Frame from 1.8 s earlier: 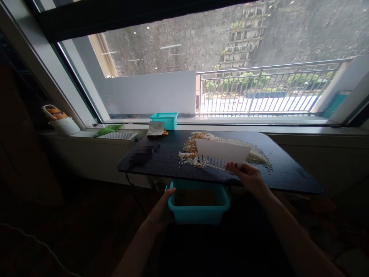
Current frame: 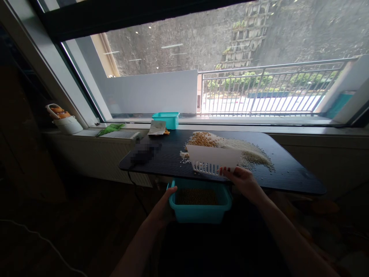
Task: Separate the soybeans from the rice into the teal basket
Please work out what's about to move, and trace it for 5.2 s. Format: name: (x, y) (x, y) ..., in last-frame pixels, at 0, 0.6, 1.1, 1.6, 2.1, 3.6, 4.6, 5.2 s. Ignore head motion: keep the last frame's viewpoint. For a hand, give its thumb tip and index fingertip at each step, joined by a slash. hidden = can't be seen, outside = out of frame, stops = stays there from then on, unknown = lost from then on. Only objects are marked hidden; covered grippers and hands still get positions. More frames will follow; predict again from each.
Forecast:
teal plastic basket with soybeans: (200, 202) (199, 201) (199, 201) (199, 201) (199, 202) (198, 201) (194, 199) (184, 198)
white slotted plastic scraper: (213, 162) (223, 155) (219, 157) (219, 162) (211, 165) (217, 158) (210, 156) (190, 172)
left hand: (177, 186)/(184, 189) (176, 186)/(184, 189) (176, 186)/(183, 188) (176, 186)/(184, 189) (176, 186)/(183, 189) (175, 186)/(183, 189) (172, 185)/(180, 188) (164, 186)/(172, 187)
right hand: (222, 170)/(220, 171) (231, 166)/(229, 167) (228, 168)/(226, 170) (228, 172)/(226, 175) (218, 176)/(216, 175) (223, 170)/(222, 172) (217, 168)/(216, 171) (201, 180)/(199, 179)

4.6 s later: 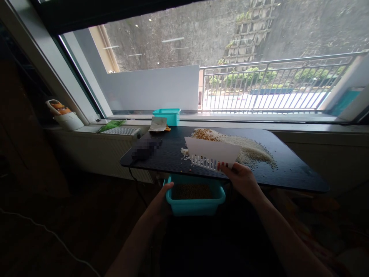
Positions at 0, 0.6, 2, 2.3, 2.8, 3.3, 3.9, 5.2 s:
teal plastic basket with soybeans: (195, 195) (185, 195) (199, 198) stops
white slotted plastic scraper: (212, 153) (191, 169) (217, 152) (218, 154) (219, 154) (219, 153) (217, 152) (213, 163)
left hand: (174, 182)/(182, 185) (165, 183)/(173, 183) (176, 182)/(184, 186) stops
right hand: (219, 165)/(218, 168) (203, 177)/(201, 176) (225, 162)/(223, 163) (226, 164)/(224, 165) (228, 166)/(226, 167) (227, 164)/(225, 167) (224, 164)/(223, 167) (220, 177)/(217, 175)

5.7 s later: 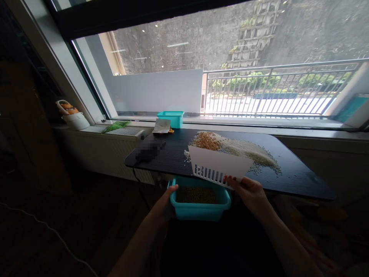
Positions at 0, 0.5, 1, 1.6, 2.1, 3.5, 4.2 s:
white slotted plastic scraper: (219, 165) (222, 162) (209, 163) (224, 159) (240, 156) (205, 146) (204, 150)
right hand: (227, 178)/(223, 176) (226, 176)/(223, 174) (210, 177)/(210, 181) (222, 171)/(222, 179) (239, 167)/(239, 174) (214, 151)/(216, 157) (212, 155)/(213, 156)

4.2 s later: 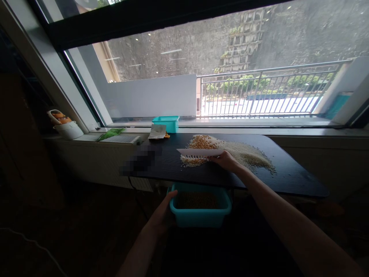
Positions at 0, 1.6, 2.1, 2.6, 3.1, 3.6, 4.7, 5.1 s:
teal plastic basket with soybeans: (200, 206) (229, 212) (220, 211) (210, 210) (204, 208) stops
white slotted plastic scraper: (200, 154) (273, 179) (260, 179) (230, 154) (228, 155) (233, 160) (229, 156) (228, 155)
left hand: (177, 190)/(185, 192) (201, 188)/(212, 196) (194, 190)/(204, 195) (185, 192)/(194, 196) (181, 192)/(189, 195) stops
right hand: (208, 158)/(210, 159) (280, 195)/(288, 209) (267, 196)/(268, 200) (236, 163)/(235, 166) (234, 164)/(233, 167) (240, 172)/(239, 175) (233, 165)/(233, 170) (233, 165)/(232, 169)

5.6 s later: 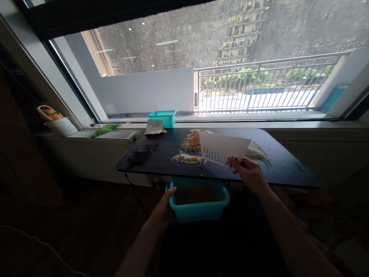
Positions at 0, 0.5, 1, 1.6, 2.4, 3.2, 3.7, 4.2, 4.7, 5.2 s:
white slotted plastic scraper: (223, 148) (224, 149) (220, 155) (210, 161) (217, 148) (214, 153) (216, 152) (215, 154) (209, 154) (208, 157)
right hand: (229, 157)/(228, 162) (229, 158)/(228, 163) (227, 163)/(226, 166) (221, 169)/(219, 172) (222, 158)/(222, 162) (222, 162)/(220, 166) (221, 161)/(220, 165) (222, 163)/(221, 167) (217, 161)/(216, 166) (217, 165)/(216, 169)

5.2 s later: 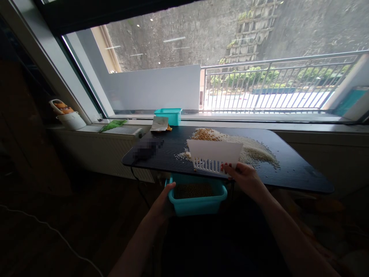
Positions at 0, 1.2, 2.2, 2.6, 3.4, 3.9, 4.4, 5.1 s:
white slotted plastic scraper: (214, 156) (222, 151) (212, 162) (208, 148) (211, 154) (211, 151) (206, 154) (206, 157)
right hand: (223, 165)/(222, 169) (226, 164)/(225, 167) (222, 171)/(219, 173) (217, 158)/(217, 163) (219, 164)/(218, 168) (218, 162)/(216, 165) (215, 163)/(214, 167) (216, 166)/(216, 171)

